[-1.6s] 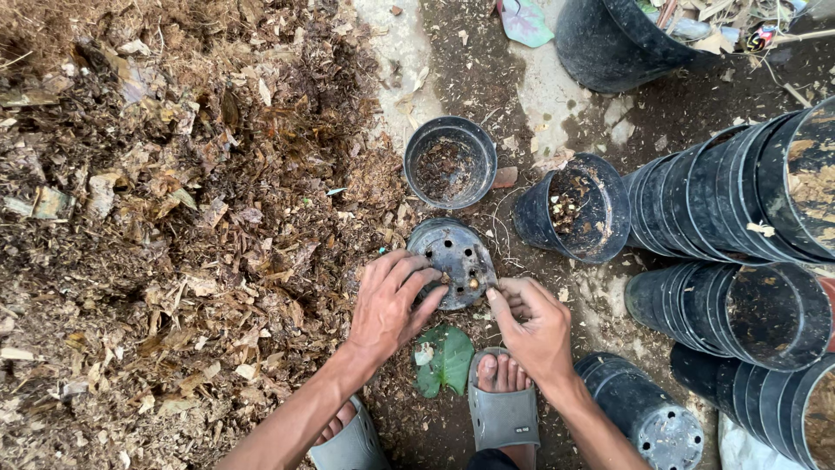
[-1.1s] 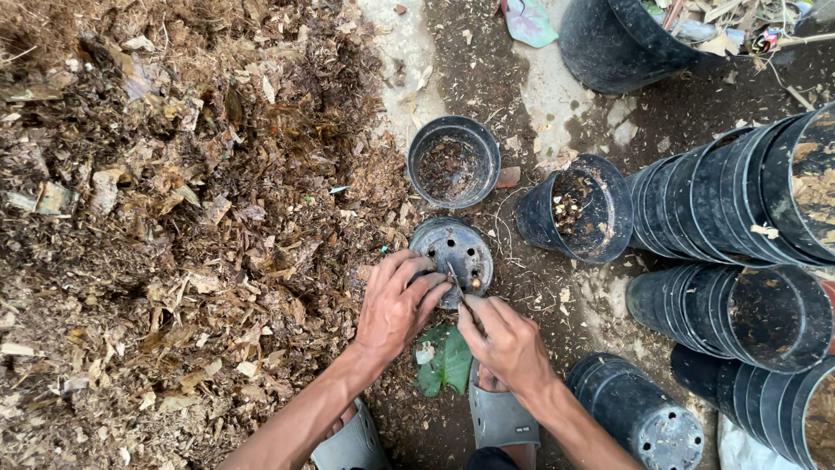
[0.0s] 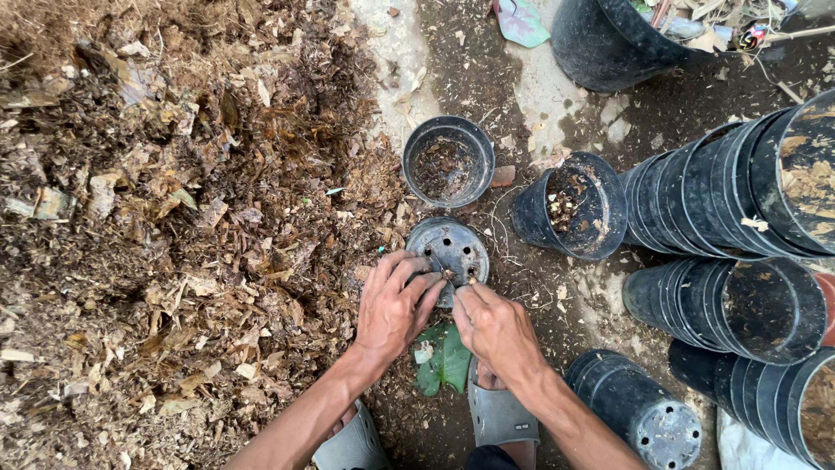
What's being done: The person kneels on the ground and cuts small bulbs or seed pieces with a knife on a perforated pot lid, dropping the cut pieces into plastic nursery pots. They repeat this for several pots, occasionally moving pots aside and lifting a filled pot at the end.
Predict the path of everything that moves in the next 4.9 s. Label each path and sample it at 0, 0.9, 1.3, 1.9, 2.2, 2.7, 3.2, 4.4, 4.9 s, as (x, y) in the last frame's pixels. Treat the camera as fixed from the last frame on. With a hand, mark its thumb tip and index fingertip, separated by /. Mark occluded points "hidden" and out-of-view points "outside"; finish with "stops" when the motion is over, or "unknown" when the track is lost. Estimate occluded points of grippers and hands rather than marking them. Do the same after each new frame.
small knife: (455, 286) (456, 289) (455, 289) (453, 292) (456, 296) (427, 356) (493, 310) (459, 301) (456, 298)
left hand: (437, 287)/(433, 276) (431, 289)/(425, 275) (434, 291)/(425, 276) (433, 289)/(427, 272) (420, 269)/(414, 259) (573, 214)/(583, 175) (442, 292)/(456, 259) (441, 291)/(435, 274) (441, 289)/(436, 273)
right hand: (461, 305)/(463, 300) (467, 317)/(468, 304) (467, 323)/(465, 309) (461, 319)/(461, 304) (465, 326)/(465, 316) (440, 374)/(442, 368) (496, 334)/(498, 327) (468, 320)/(461, 313) (478, 331)/(463, 316)

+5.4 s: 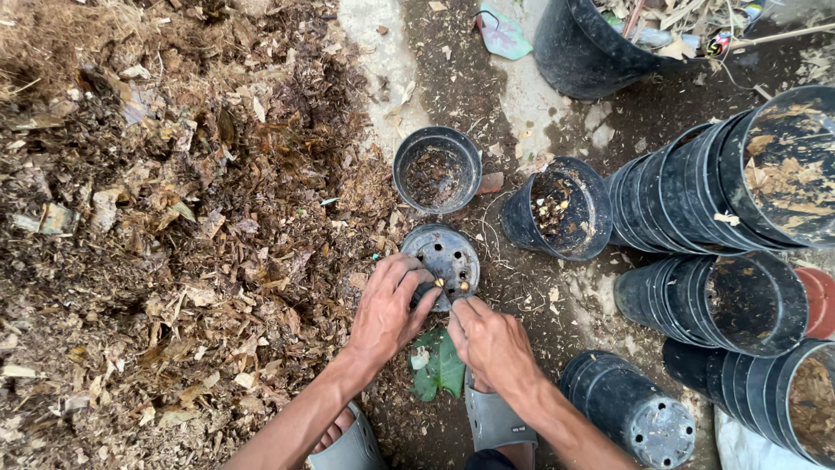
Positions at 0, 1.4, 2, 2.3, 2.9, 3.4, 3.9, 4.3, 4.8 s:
small knife: (450, 298) (622, 231) (590, 251) (606, 249) (605, 252) (542, 262) (514, 276) (464, 291) (447, 287)
small yellow-fleshed bulb: (440, 282) hidden (438, 281) (457, 270) hidden hidden hidden hidden hidden
small tan bulb: (463, 286) (463, 286) (463, 286) (463, 286) (463, 286) (453, 282) (443, 278) stops
left hand: (434, 292)/(426, 276) (501, 238)/(536, 201) (438, 292)/(452, 263) (461, 279)/(479, 256) (460, 256)/(485, 237) (467, 297)/(479, 266) (427, 283)/(436, 255) (439, 286)/(432, 252) (439, 288)/(435, 261)
right hand: (460, 319)/(460, 312) (603, 256)/(607, 250) (583, 273)/(587, 268) (596, 271)/(601, 265) (589, 279)/(593, 273) (546, 287)/(551, 280) (512, 302)/(515, 295) (476, 319)/(475, 303) (460, 312)/(460, 301)

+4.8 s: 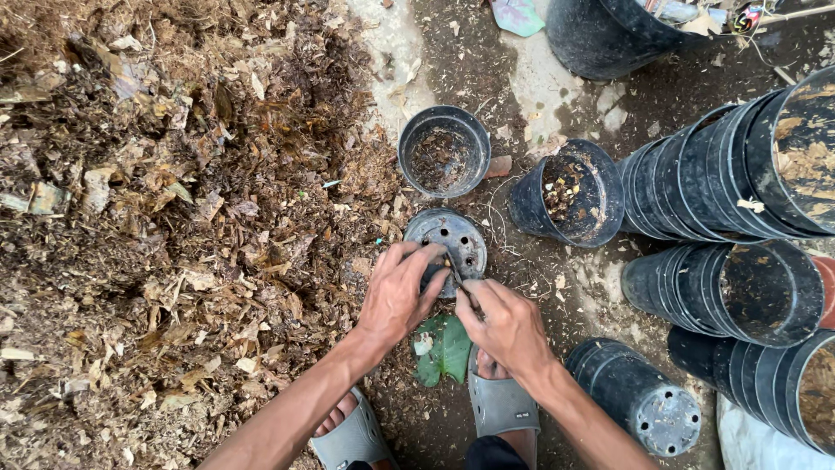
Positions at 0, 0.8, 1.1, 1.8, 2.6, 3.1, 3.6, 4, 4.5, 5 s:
small knife: (457, 274) (456, 275) (462, 271) (470, 250) (463, 250) (463, 250) (463, 250) hidden hidden hidden
black nursery pot with soil residue: (444, 151) (444, 151) (444, 151) (444, 151) (444, 151) (444, 151) (460, 183) (489, 218) (511, 242) (514, 248)
small tan bulb: (445, 260) (446, 262) (447, 263) (479, 277) (516, 295) hidden hidden hidden hidden hidden
left hand: (443, 274)/(439, 247) (442, 272)/(439, 248) (430, 265)/(423, 238) (428, 278)/(463, 253) (490, 298)/(516, 277) (408, 178)/(394, 146) (406, 205)/(398, 159) (420, 243)/(411, 180) (439, 259)/(437, 196) (444, 261)/(447, 200)
right hand: (464, 299)/(465, 288) (464, 292)/(466, 290) (466, 295)/(466, 285) (477, 276)/(479, 250) (540, 262)/(506, 260) (622, 215)/(628, 185) (574, 245)/(571, 220) (573, 242)/(547, 219) (606, 226)/(544, 217) (592, 231)/(551, 221)

